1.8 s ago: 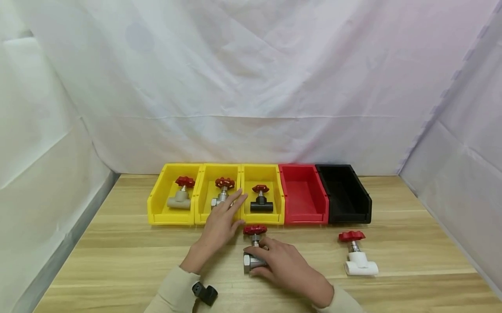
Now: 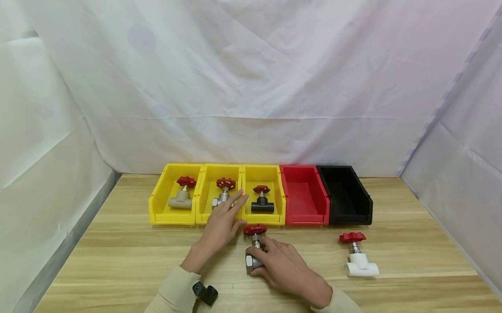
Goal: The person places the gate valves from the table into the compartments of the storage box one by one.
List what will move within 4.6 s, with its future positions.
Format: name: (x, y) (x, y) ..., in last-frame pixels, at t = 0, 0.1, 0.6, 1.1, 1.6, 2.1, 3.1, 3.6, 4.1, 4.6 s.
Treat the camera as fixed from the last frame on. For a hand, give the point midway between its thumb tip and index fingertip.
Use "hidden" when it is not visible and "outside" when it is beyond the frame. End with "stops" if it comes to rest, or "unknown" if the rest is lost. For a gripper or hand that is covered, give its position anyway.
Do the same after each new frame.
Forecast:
silver metal gate valve with red handwheel: (256, 249) (257, 249) (257, 247) (258, 244) (264, 236) (275, 215) (295, 191) (302, 188) (301, 189) (298, 193)
right hand: (247, 265) (248, 265) (249, 263) (250, 260) (254, 251) (266, 231) (289, 204) (296, 201) (295, 202) (292, 204)

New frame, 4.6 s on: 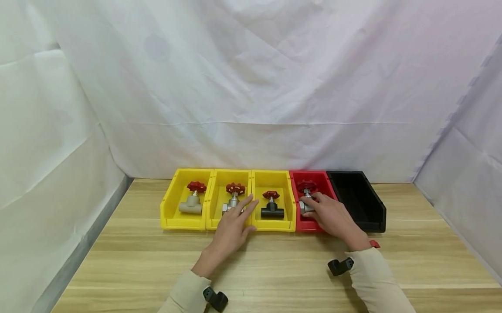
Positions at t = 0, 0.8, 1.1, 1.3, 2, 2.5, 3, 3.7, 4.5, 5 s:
right hand: (303, 210) (303, 212) (302, 212) (303, 212) (304, 212) (306, 212) (313, 215) (344, 235) (366, 268) (365, 279)

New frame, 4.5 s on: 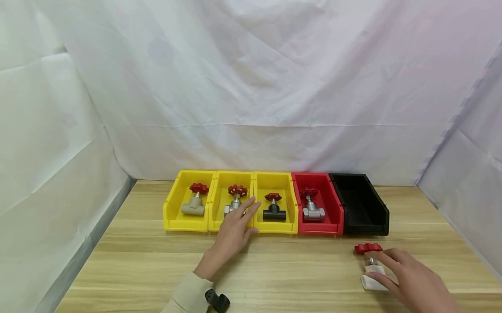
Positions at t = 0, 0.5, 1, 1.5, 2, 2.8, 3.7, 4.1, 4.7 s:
white plastic gate valve with red handwheel: (375, 268) (375, 268) (374, 267) (374, 267) (375, 266) (377, 256) (374, 231) (372, 219) (372, 208)
right hand: (369, 270) (368, 282) (363, 288) (365, 289) (368, 289) (371, 276) (370, 250) (370, 238) (368, 223)

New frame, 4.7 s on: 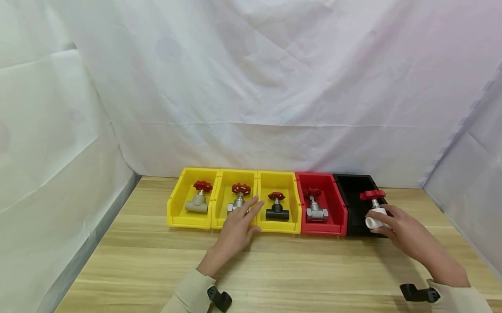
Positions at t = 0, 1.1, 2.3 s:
white plastic gate valve with red handwheel: (376, 210) (360, 199) (356, 204)
right hand: (371, 224) (358, 214) (354, 215)

